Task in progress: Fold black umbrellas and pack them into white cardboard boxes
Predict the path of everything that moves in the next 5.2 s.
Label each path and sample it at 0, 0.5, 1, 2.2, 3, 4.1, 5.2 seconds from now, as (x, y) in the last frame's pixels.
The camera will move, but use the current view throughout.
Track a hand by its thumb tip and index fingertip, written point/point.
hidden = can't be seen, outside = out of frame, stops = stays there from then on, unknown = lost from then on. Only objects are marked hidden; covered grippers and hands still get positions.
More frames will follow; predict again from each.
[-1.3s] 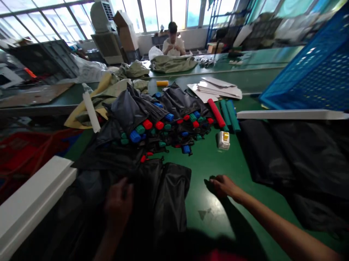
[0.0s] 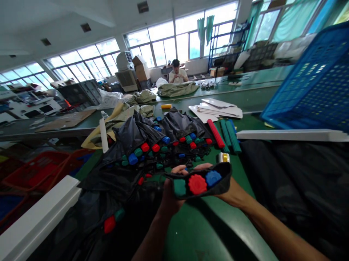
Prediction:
black drawstring bag with colored rods: (198, 183) (202, 183) (193, 165) (195, 213) (200, 224) (204, 201) (204, 207)
left hand: (194, 190)/(184, 168) (195, 186)/(189, 164) (185, 163)/(184, 155) (213, 235)/(213, 232) outside (172, 225)/(177, 224) (166, 220)/(171, 220)
right hand: (200, 191)/(197, 171) (215, 187)/(209, 166) (207, 156)/(205, 154) (233, 237)/(221, 225) (243, 249)/(241, 254) (245, 223)/(242, 228) (197, 230)/(195, 223)

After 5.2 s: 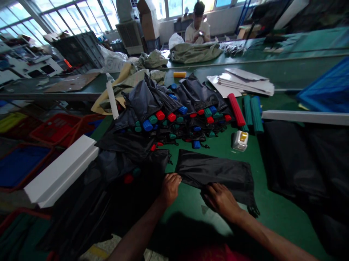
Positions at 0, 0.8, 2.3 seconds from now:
black drawstring bag with colored rods: (215, 175) (217, 173) (209, 164)
left hand: (178, 179)/(183, 180) (187, 198)/(188, 187) (184, 174)/(184, 174)
right hand: (206, 190)/(203, 185) (201, 186)/(199, 186) (229, 165)/(233, 166)

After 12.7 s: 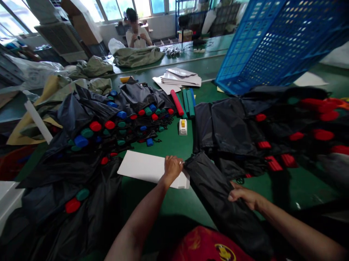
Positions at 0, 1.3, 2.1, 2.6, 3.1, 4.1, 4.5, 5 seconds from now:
black drawstring bag with colored rods: (224, 199) (209, 199) (200, 190) (199, 187) (201, 189) (197, 204) (198, 204) (194, 203)
left hand: (183, 163)/(183, 162) (182, 164)/(182, 165) (181, 163)/(181, 164) (138, 154)/(135, 152) (211, 196)/(210, 181) (208, 217)/(203, 199) (208, 206)/(205, 191) (130, 156)/(123, 156)
right hand: (232, 199)/(216, 187) (211, 195)/(204, 190) (188, 183)/(192, 179) (222, 192)/(226, 182) (225, 191)/(225, 190) (230, 209)/(232, 200) (226, 216)/(218, 204) (226, 214)/(218, 204)

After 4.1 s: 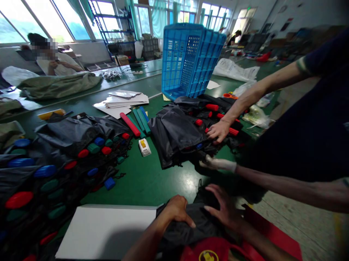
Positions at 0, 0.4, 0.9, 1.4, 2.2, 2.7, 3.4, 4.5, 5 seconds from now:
black drawstring bag with colored rods: (183, 223) (183, 223) (179, 226) (185, 211) (16, 162) (129, 162) (124, 171) (129, 172) (81, 226)
long white cardboard box: (109, 232) (109, 232) (116, 230) (128, 219) hidden (103, 218) (92, 225) (86, 244) (95, 235)
left hand: (195, 230)/(187, 213) (191, 219)/(184, 204) (80, 223)/(66, 232) (100, 213)/(87, 225) unknown
right hand: (207, 206)/(206, 196) (207, 217)/(198, 209) (205, 216)/(198, 209) (196, 199)/(197, 199) outside/(56, 150) (83, 222)/(79, 170) (123, 180)/(128, 160) (124, 182)/(128, 161) unknown

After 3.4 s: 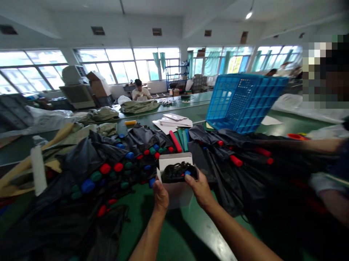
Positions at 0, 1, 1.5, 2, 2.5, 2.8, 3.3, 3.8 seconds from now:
black drawstring bag with colored rods: (179, 173) (185, 173) (183, 180) (177, 180) (171, 175) (171, 176) (174, 174) (171, 176)
long white cardboard box: (178, 187) (179, 190) (174, 190) (170, 191) (173, 190) stops
left hand: (157, 176)/(161, 171) (180, 167)/(179, 166) (222, 152)/(219, 166) (274, 170)/(267, 186) (169, 141)/(160, 132) (160, 160)/(158, 155) (168, 164)/(171, 157) (168, 152)/(168, 147)

